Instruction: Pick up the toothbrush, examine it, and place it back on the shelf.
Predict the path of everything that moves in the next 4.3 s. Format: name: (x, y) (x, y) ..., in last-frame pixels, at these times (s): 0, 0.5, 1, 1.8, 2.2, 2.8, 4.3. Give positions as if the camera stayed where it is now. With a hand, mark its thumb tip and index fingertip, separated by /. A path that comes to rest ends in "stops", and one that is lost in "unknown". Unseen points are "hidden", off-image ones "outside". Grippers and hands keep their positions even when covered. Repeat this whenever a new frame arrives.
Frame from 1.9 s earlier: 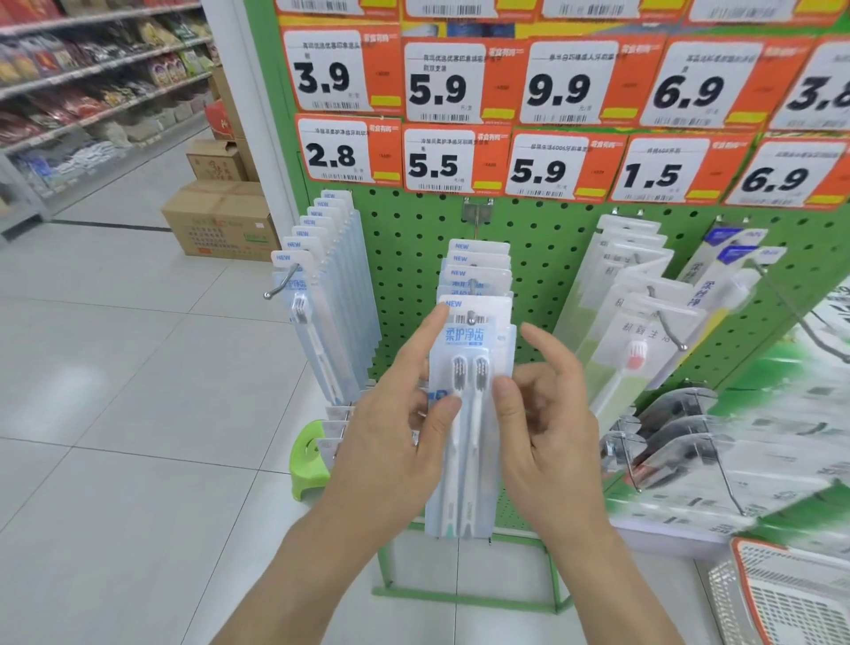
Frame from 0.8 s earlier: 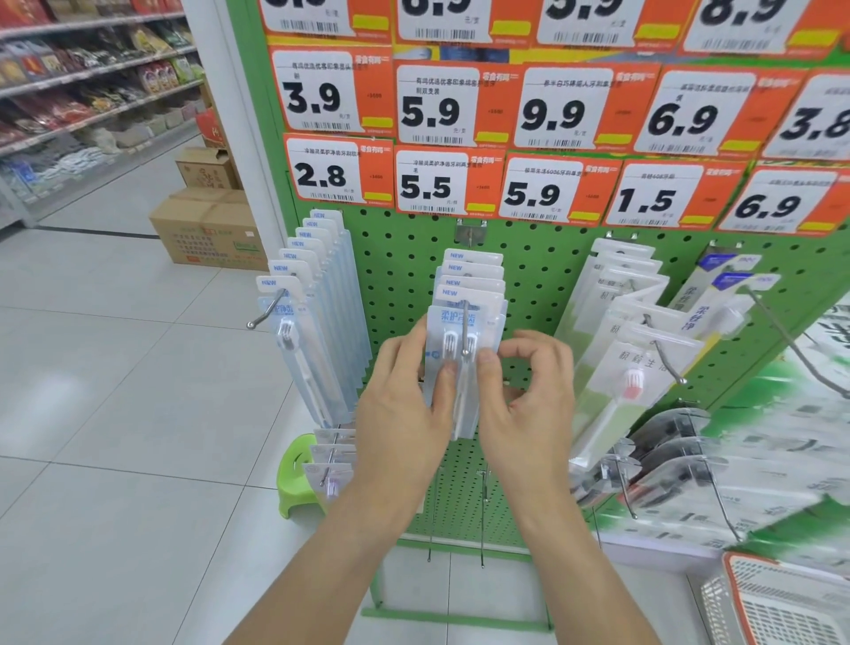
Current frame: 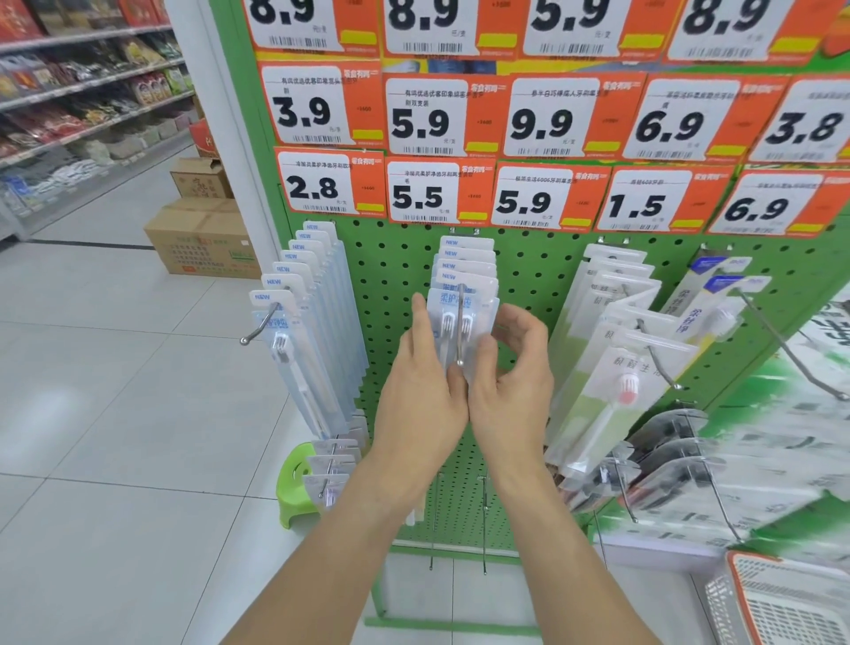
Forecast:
pink toothbrush pack: (610, 412) (610, 412) (610, 412) (641, 451) (650, 470) (645, 477) (567, 574)
left hand: (454, 355)/(413, 287) (453, 392)/(427, 362) (588, 405)/(580, 366) (619, 409)/(632, 402) (633, 423)/(649, 415) (650, 395)/(638, 360) (584, 490)/(590, 486)
right hand: (492, 334)/(503, 308) (526, 396)/(529, 378) (662, 412)/(719, 385) (680, 392)/(679, 382) (694, 409)/(699, 404) (709, 420)/(700, 408) (611, 496)/(597, 488)

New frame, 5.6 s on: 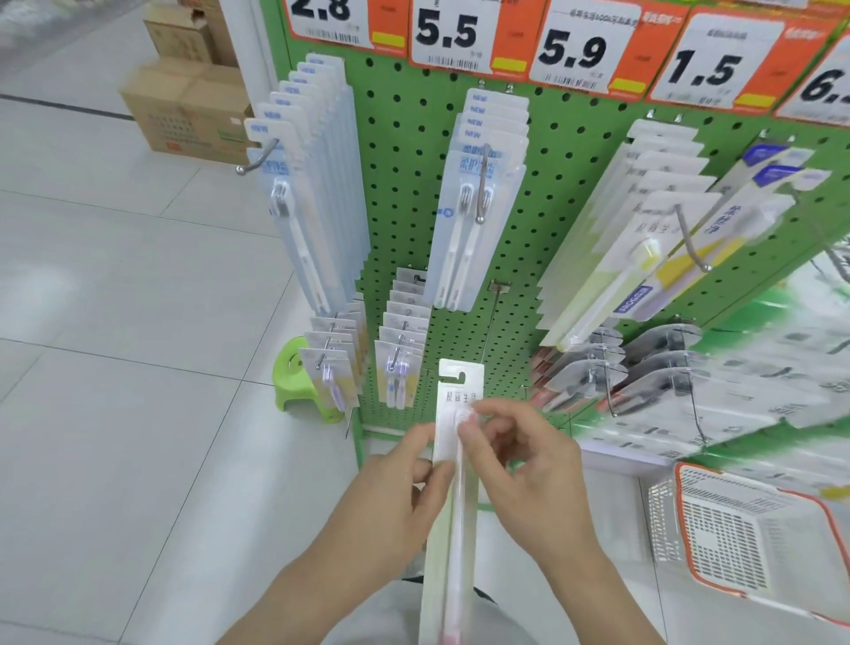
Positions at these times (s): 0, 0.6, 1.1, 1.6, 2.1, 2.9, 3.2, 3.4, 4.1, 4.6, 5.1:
pink toothbrush pack: (453, 512) (442, 500) (442, 474) (431, 453) (419, 426) (416, 407) (420, 409) (428, 409) (424, 429) (444, 462) (453, 467)
left hand: (451, 463)/(460, 439) (458, 522)/(466, 434) (436, 498)/(450, 489) (420, 473)/(431, 478) (396, 478)/(410, 461) (392, 501)/(401, 451) (393, 502)/(409, 454) (396, 505)/(414, 470) (395, 506)/(400, 470) (385, 508)/(411, 504) (391, 519)/(410, 505)
right hand: (461, 426)/(468, 414) (455, 446)/(460, 407) (448, 432)/(479, 396) (441, 438)/(435, 422) (419, 469)/(430, 406) (421, 460)/(436, 410) (430, 495)/(418, 456) (419, 514)/(422, 472) (394, 531)/(436, 495) (436, 482)/(460, 436) (461, 448)/(465, 455)

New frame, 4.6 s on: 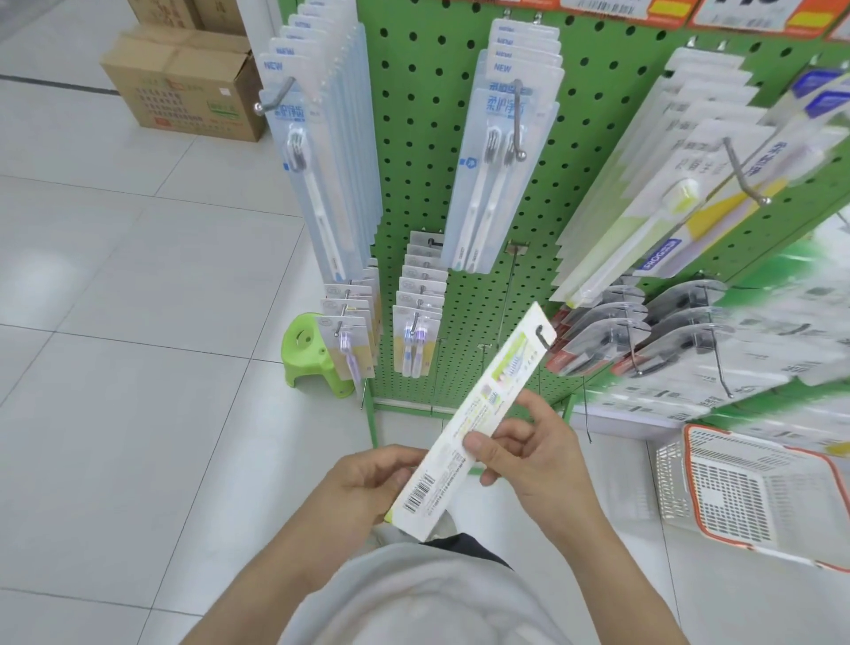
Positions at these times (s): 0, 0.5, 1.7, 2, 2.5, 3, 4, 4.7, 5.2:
pink toothbrush pack: (473, 423) (484, 427) (434, 430) (435, 426) (434, 402) (417, 391) (399, 395) (412, 399) (411, 372)
left hand: (416, 469)/(441, 465) (422, 480)/(440, 465) (387, 383)/(377, 379) (386, 392)/(378, 390) (364, 386)/(358, 384) (339, 369)/(336, 374) (406, 411)/(395, 409) (417, 440)/(409, 403) (410, 413)/(413, 444)
right hand: (466, 442)/(486, 398) (491, 407)/(495, 415) (411, 401)/(406, 399) (411, 420)/(410, 404) (445, 403)/(489, 398) (470, 380)/(495, 389) (418, 465)/(443, 455) (428, 492)/(438, 466) (396, 504)/(412, 461)

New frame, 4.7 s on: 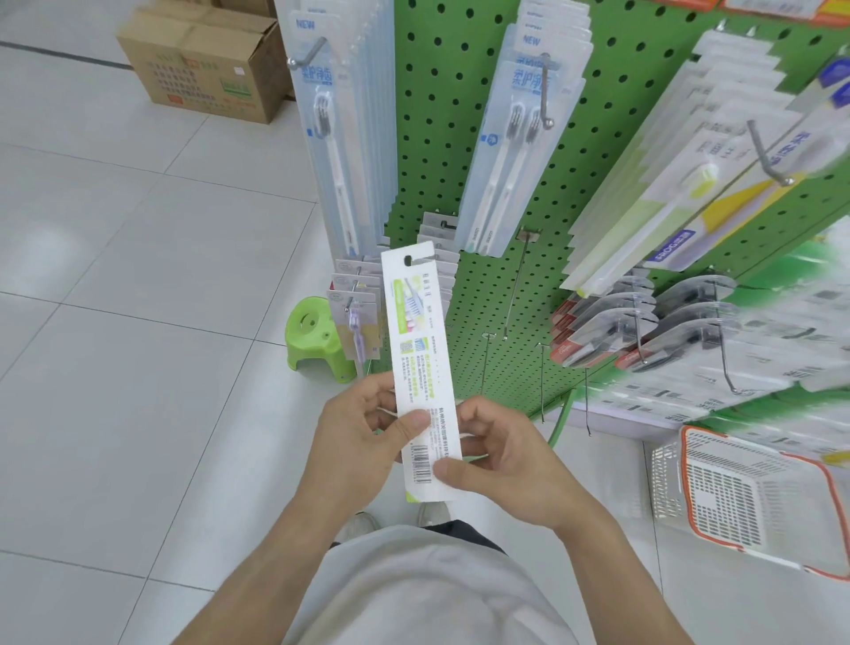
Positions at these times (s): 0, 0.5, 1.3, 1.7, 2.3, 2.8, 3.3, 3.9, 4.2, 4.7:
pink toothbrush pack: (421, 372) (422, 345) (503, 335) (628, 305) (664, 304) (657, 275) (670, 254) (680, 252) stops
yellow-green toothbrush pack: (671, 206) (671, 206) (671, 206) (671, 206) (671, 206) (671, 206) (671, 206) (710, 172) (756, 231) (823, 246)
left hand: (423, 413)/(418, 376) (420, 383)/(421, 414) (520, 312)/(523, 287) (655, 271)/(685, 241) (687, 253)/(708, 239) (675, 235)/(697, 228) (684, 222)/(696, 225) (707, 202)/(716, 210) (713, 202)/(723, 208) (678, 211)/(711, 178)
right hand: (433, 462)/(444, 438) (403, 470)/(419, 430) (485, 421)/(496, 383) (620, 346)/(621, 320) (658, 335)/(679, 301) (718, 280)/(708, 254) (821, 109)/(796, 81) (805, 124)/(817, 123) outside outside

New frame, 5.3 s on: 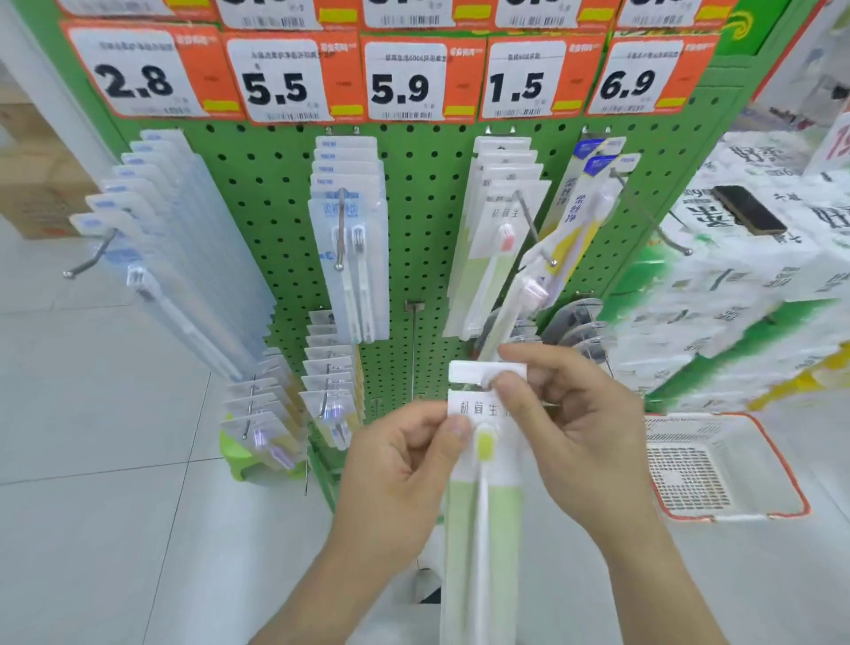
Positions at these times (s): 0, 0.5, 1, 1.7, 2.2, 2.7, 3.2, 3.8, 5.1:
yellow-green toothbrush pack: (482, 505) (444, 526) (452, 533) (445, 550) (430, 554) (424, 534) (392, 512) (395, 458) (366, 444)
left hand: (467, 417)/(483, 413) (414, 448)/(430, 444) (429, 496)/(435, 484) (437, 517)/(437, 515) (418, 526)/(431, 531) (406, 542)/(423, 548) (377, 543)/(393, 533) (379, 527)/(386, 487) (371, 547)/(351, 458)
right hand: (500, 377)/(498, 358) (436, 413)/(436, 388) (445, 421)/(442, 388) (439, 472)/(428, 448) (431, 504)/(422, 469) (426, 515)/(430, 473) (402, 530)/(394, 504) (409, 501)/(408, 456) (389, 549)/(369, 492)

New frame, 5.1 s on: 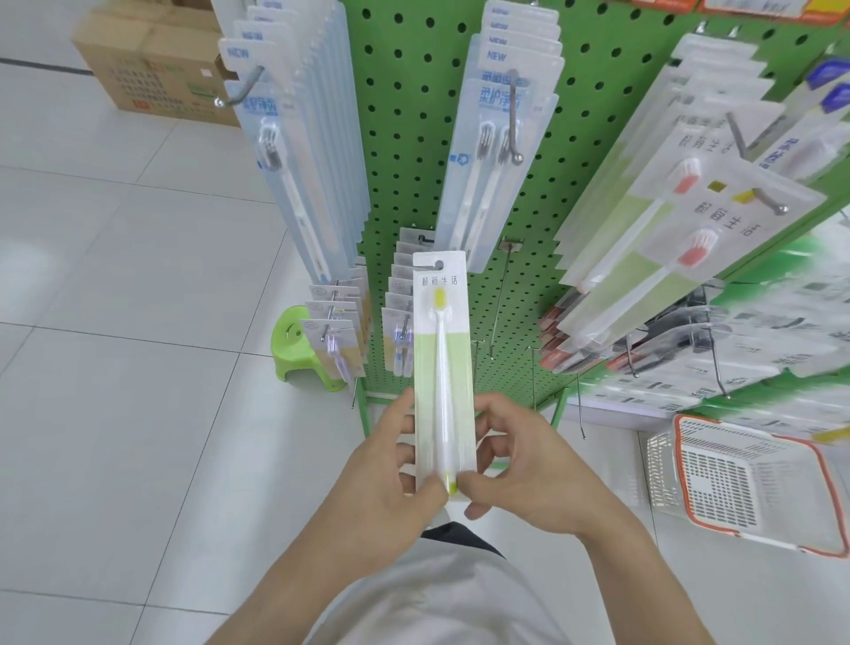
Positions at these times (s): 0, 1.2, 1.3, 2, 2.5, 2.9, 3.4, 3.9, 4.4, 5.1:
yellow-green toothbrush pack: (444, 375) (407, 431) (416, 439) (445, 455) (476, 468) (457, 453) (439, 442) (416, 452) (394, 504) (402, 425)
left hand: (445, 475)/(436, 384) (395, 418)/(392, 403) (401, 424)/(397, 412) (409, 421)/(393, 406) (416, 442)/(395, 419) (378, 429)/(384, 418) (359, 419)/(366, 406) (400, 445)/(389, 422) (437, 486)/(434, 462) (439, 415)/(431, 443)
right hand: (457, 481)/(446, 422) (453, 483)/(441, 428) (440, 473)/(435, 444) (434, 420)/(437, 426) (422, 436)/(431, 441) (426, 480)/(457, 448) (465, 426)/(492, 429) (459, 441)/(461, 437) (465, 420)/(455, 430) (471, 451)/(480, 435)

